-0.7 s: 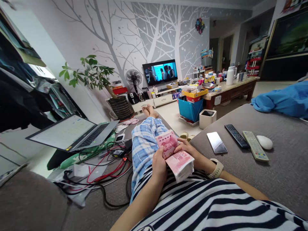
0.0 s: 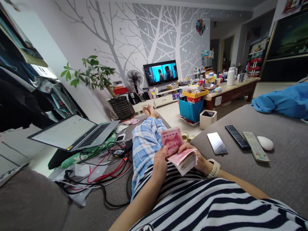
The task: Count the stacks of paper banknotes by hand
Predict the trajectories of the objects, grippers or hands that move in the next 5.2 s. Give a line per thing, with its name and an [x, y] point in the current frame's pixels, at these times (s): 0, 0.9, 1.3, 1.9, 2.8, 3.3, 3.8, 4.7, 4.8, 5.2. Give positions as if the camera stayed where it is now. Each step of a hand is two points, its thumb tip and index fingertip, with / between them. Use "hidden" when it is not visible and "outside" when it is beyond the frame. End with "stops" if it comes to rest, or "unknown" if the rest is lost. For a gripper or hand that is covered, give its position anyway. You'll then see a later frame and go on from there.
stack of pink banknotes: [178, 153] [177, 158] stops
right hand: [183, 154]/[179, 156] [179, 140]/[184, 146] [181, 141]/[185, 148] [180, 147]/[181, 149] [184, 142]/[185, 149] [179, 141]/[182, 146] [181, 144]/[184, 147] [185, 143]/[185, 149] [186, 143]/[186, 150] [182, 142]/[185, 147]

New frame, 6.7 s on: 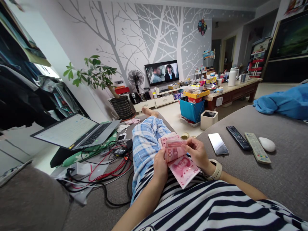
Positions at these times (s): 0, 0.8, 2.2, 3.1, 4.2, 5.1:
left hand: [165, 149]/[168, 148] [166, 149]/[171, 148] [170, 145]/[174, 145] [166, 145]/[171, 147] [171, 144]/[174, 144] [164, 144]/[169, 146]
right hand: [183, 145]/[185, 149] [185, 142]/[185, 148] [188, 141]/[189, 148] [188, 143]/[188, 148] [182, 142]/[188, 148] [181, 143]/[185, 147]

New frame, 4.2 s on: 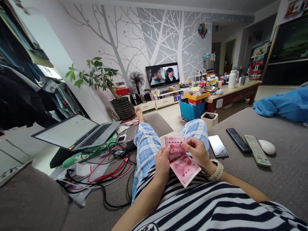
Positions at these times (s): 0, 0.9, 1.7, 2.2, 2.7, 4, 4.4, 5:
left hand: [171, 146]/[174, 146] [165, 145]/[169, 148] [171, 151]/[174, 151] [172, 150]/[175, 152] [173, 149]/[175, 151] [172, 148]/[174, 149] [167, 147]/[170, 150] [167, 149]/[173, 155]

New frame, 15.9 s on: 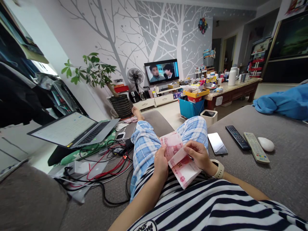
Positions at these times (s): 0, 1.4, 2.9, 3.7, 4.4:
right hand: [184, 148]/[185, 153] [183, 144]/[188, 149] [184, 144]/[185, 149] [188, 141]/[186, 150] [184, 142]/[188, 149]

